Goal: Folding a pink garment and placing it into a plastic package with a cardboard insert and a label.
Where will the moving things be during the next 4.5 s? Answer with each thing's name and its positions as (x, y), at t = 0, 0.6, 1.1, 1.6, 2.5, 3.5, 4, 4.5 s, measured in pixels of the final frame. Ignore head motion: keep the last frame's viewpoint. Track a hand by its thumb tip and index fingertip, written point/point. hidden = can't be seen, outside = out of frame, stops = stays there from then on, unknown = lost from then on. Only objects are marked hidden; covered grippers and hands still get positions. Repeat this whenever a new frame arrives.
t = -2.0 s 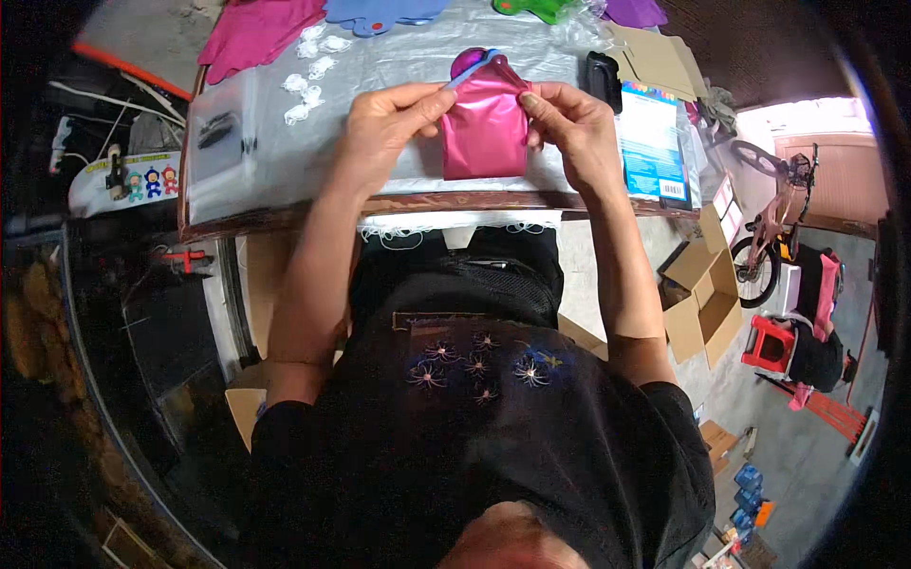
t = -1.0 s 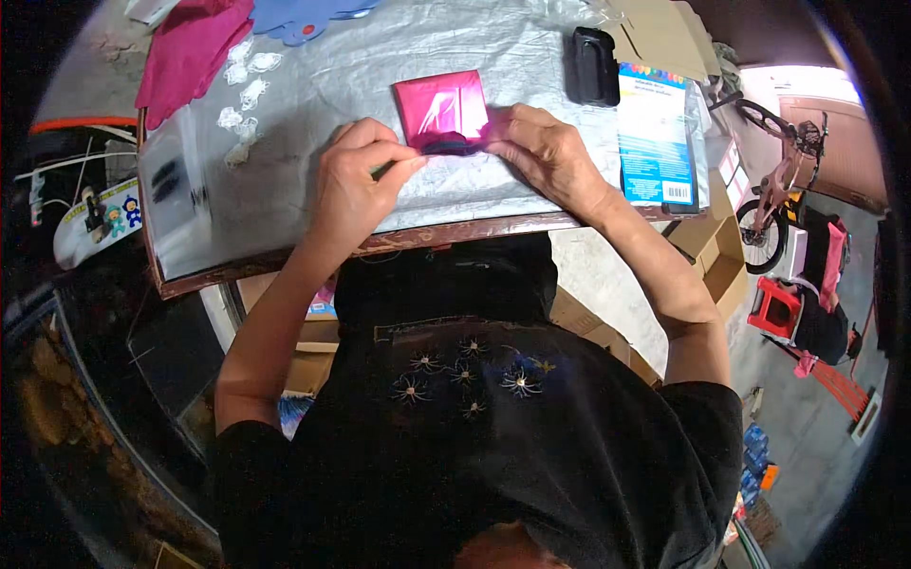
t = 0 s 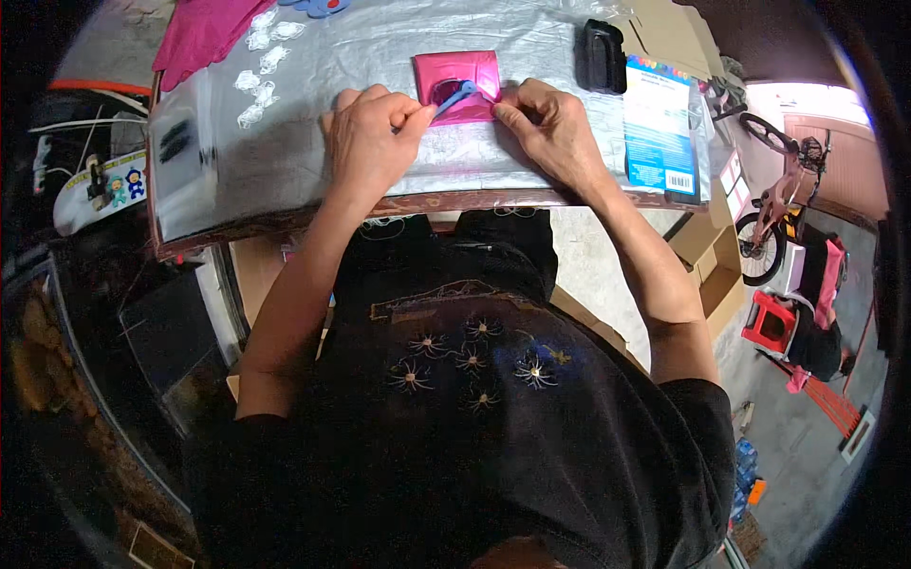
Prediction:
shiny pink folded foil item: (457, 87) (456, 88) (455, 91) (453, 88) (445, 97) (499, 144) (669, 160) (685, 193)
left hand: (431, 115)/(415, 119) (439, 122)/(417, 128) (443, 121)/(415, 125) (431, 117)/(417, 110) (393, 49)/(406, 67) (478, 80)/(475, 99) (658, 34)/(640, 2) (666, 10)/outside
right hand: (500, 109)/(510, 114) (497, 107)/(506, 109) (505, 108)/(504, 98) (488, 132)/(470, 110) (481, 82)/(481, 70) (522, 130)/(517, 129) (692, 180)/(690, 178) (706, 212)/(703, 206)

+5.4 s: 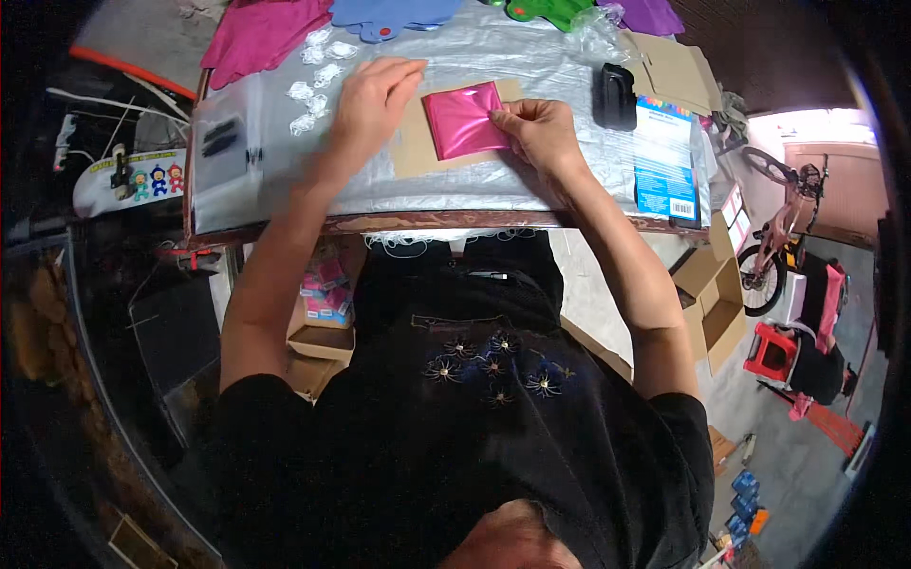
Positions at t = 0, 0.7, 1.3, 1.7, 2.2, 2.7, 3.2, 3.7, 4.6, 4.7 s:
shiny pink folded foil item: (465, 119) (483, 120) (461, 121) (475, 117) (482, 114) (474, 121) (465, 121) (474, 117) (481, 100) (478, 101)
cardboard insert with blue label flap: (444, 129) (444, 129) (456, 123) (464, 111) (463, 107) (451, 110) (443, 106) (442, 116) (452, 108) (450, 111)
left hand: (427, 89)/(426, 69) (482, 147)/(479, 91) (430, 166)/(419, 92) (470, 144)/(475, 89) (475, 141)/(482, 98) (480, 145)/(484, 101) (479, 141)/(477, 89) (467, 134)/(463, 78) (321, 105)/(307, 98) (296, 116)/(282, 113)
right hand: (492, 115)/(492, 124) (499, 110)/(505, 91) (498, 157)/(483, 94) (493, 151)/(487, 90) (552, 131)/(532, 101) (510, 127)/(500, 90) (499, 135)/(493, 92) (506, 127)/(504, 100) (516, 101)/(522, 110) (514, 99)/(521, 108)

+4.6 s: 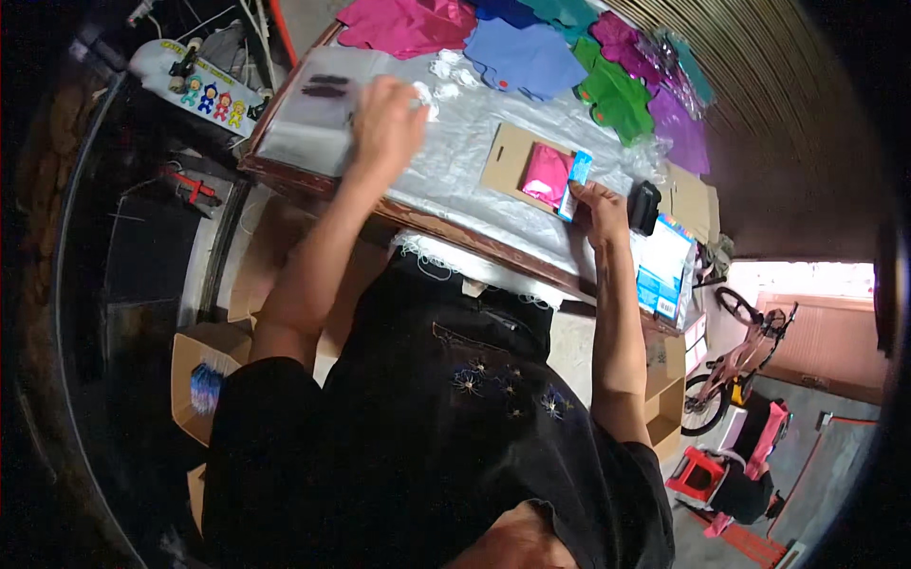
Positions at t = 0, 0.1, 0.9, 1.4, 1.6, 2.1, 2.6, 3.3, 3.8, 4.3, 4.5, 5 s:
shiny pink folded foil item: (547, 174) (545, 173) (569, 193) (561, 200) (553, 201) (578, 219) (583, 221) (610, 237) (594, 230) (595, 213) (591, 209) (579, 211)
cardboard insert with blue label flap: (535, 169) (534, 171) (553, 197) (547, 190) (539, 190) (554, 210) (559, 213) (583, 224) (575, 224) (582, 213) (580, 209) (568, 210)
clear plastic bag: hidden hidden hidden hidden hidden (326, 96) (332, 103) (343, 82) (510, 181) stops
left hand: (430, 113)/(423, 101) (405, 110)/(397, 100) (553, 177)/(556, 169) (545, 178)/(538, 150) (542, 191)/(536, 170) (398, 123)/(397, 114) (320, 118)/(315, 110) (398, 70)/(387, 59) (532, 183)/(521, 175) (538, 192)/(526, 192) stops
right hand: (572, 185)/(574, 194) (572, 183)/(575, 192) (585, 201)/(579, 196) (588, 217)/(583, 210) (581, 219)/(577, 215) (599, 236)/(596, 227) (603, 235)/(602, 224) (624, 254)/(620, 238) (613, 245)/(611, 243) (621, 219)/(618, 222) (614, 216)/(613, 224) (600, 218)/(603, 228)

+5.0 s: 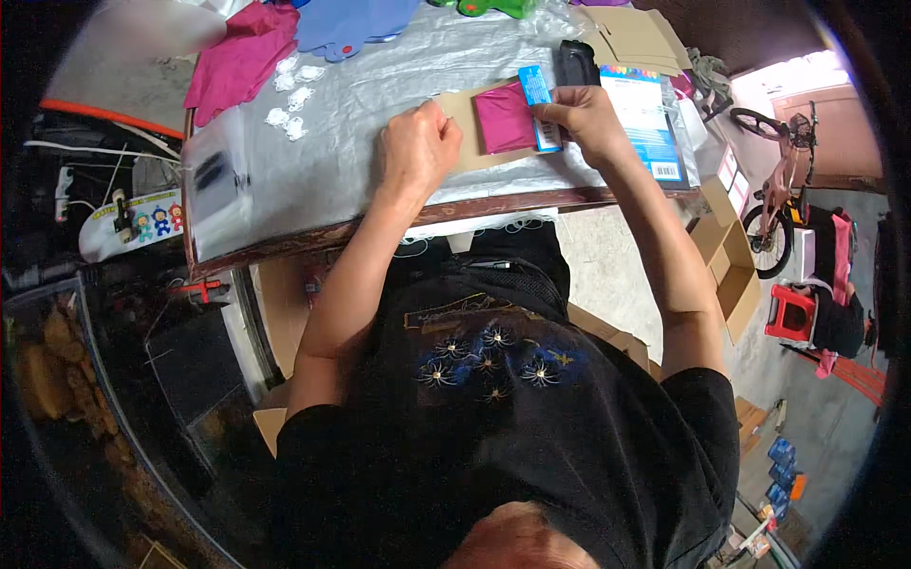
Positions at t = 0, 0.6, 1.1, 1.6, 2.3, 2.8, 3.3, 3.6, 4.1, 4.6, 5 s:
shiny pink folded foil item: (504, 117) (479, 125) (458, 123) (458, 130) stops
cardboard insert with blue label flap: (494, 121) (471, 130) (445, 128) (442, 137) stops
clear plastic bag: (406, 139) (402, 144) (386, 147) (381, 162) (396, 159) (406, 157) (408, 156) (410, 155) (412, 155) (415, 150) (417, 148)
left hand: (451, 122)/(439, 132) (444, 121)/(432, 131) (448, 131)/(432, 131) (440, 177)/(419, 113) (411, 135)/(436, 130) (416, 141)/(424, 140) (438, 142)/(429, 140) (436, 149)/(428, 144) (440, 158)/(429, 154) (437, 160)/(435, 157) (436, 163)/(435, 158)
right hand: (532, 109)/(541, 119) (506, 119)/(513, 127) (480, 116)/(485, 120) (481, 116)/(485, 119) (476, 115)/(481, 118) (477, 116)/(480, 120) (476, 116)/(480, 117) (474, 116)/(481, 119) (477, 117)/(482, 116) (477, 117)/(486, 120) (481, 118)/(488, 120)

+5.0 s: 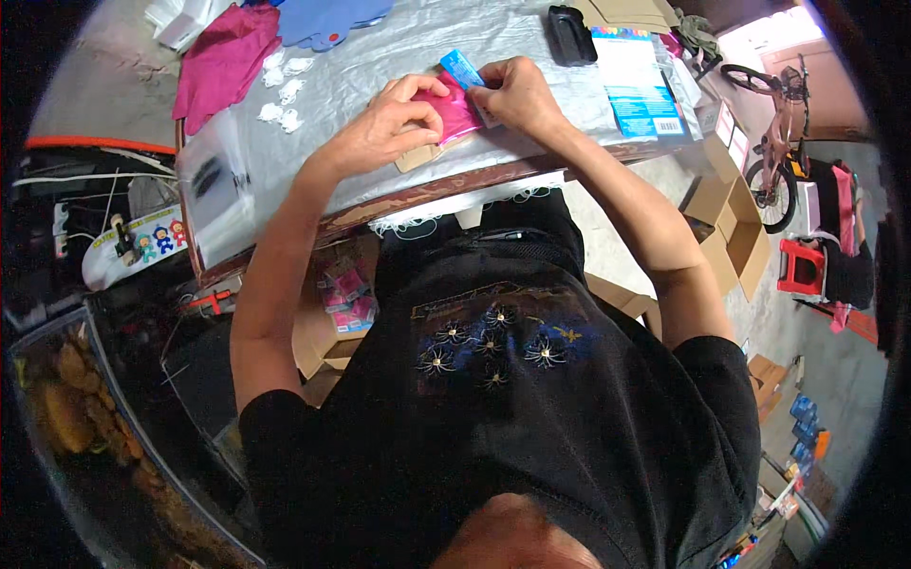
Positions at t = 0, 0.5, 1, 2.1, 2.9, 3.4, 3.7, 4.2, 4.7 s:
shiny pink folded foil item: (451, 110) (452, 108) (456, 109) (437, 88) (433, 69) (395, 70) (397, 79) (391, 82) (388, 88)
cardboard insert with blue label flap: (441, 115) (443, 114) (445, 113) (422, 91) (402, 62) (365, 55) (366, 61) (361, 64) (362, 69)
clear plastic bag: (413, 127) (413, 126) (420, 123) (400, 94) (385, 47) (354, 37) (359, 48) (357, 57) (361, 61)
left hand: (434, 140)/(432, 136) (435, 140)/(434, 137) (439, 145)/(434, 137) (402, 118)/(367, 89) (436, 121)/(450, 110) (413, 127)/(398, 81) (410, 132)/(401, 93) (402, 134)/(406, 108) (396, 138)/(400, 118)
right hand: (473, 92)/(481, 93) (473, 93)/(481, 89) (467, 88)/(480, 84) (472, 89)/(473, 92) (481, 89)/(482, 69) (489, 72)/(475, 48) (482, 71)/(470, 59) (482, 70)/(479, 72) (477, 77)/(488, 86)

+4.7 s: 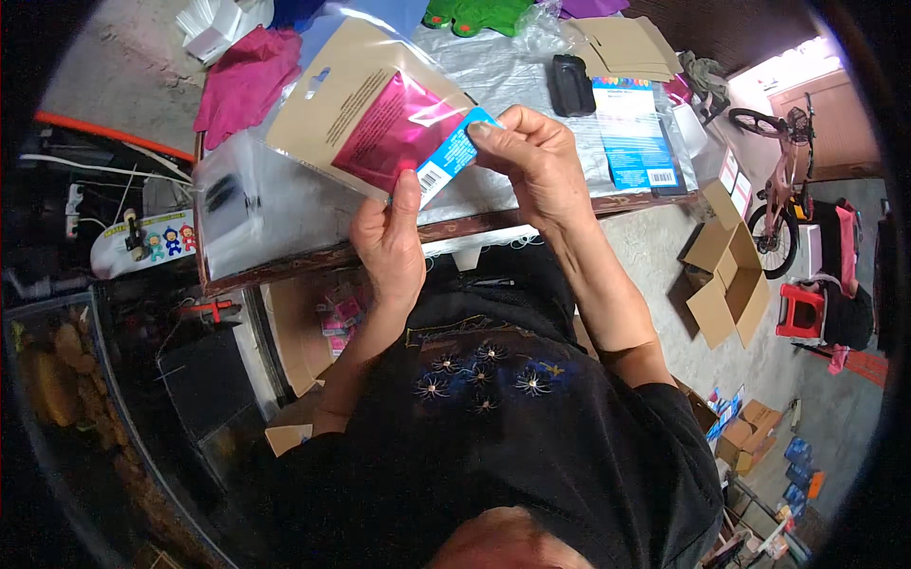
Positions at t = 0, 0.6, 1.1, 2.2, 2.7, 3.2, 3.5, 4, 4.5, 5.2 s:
shiny pink folded foil item: (399, 135) (415, 125) (415, 110) hidden (435, 106) (464, 110) (470, 117) (492, 125) (484, 131) (484, 134)
cardboard insert with blue label flap: (376, 115) (394, 107) (395, 90) (486, 162) (410, 88) (442, 102) (448, 111) (468, 118) (460, 127) (463, 132)
clear plastic bag: (376, 107) (394, 104) (398, 90) (486, 162) (413, 87) (452, 103) (457, 110) (477, 117) (470, 125) (473, 131)
left hand: (402, 182)/(408, 164) (413, 182)/(427, 168) (421, 174)/(439, 162) (446, 201)/(454, 173) (446, 173)/(455, 156) (351, 106)/(359, 97) (362, 106)/(376, 101) (389, 127)/(369, 72) (392, 167)/(373, 78) (380, 124)/(386, 119)
right hand: (480, 131)/(489, 140) (491, 123)/(501, 134) (500, 115)/(502, 124) (495, 163)/(473, 154) (479, 146)/(469, 148) (530, 126)/(523, 122) (537, 130)/(529, 121) (553, 128)/(546, 117) (547, 127)/(540, 120) (546, 129)/(541, 121)

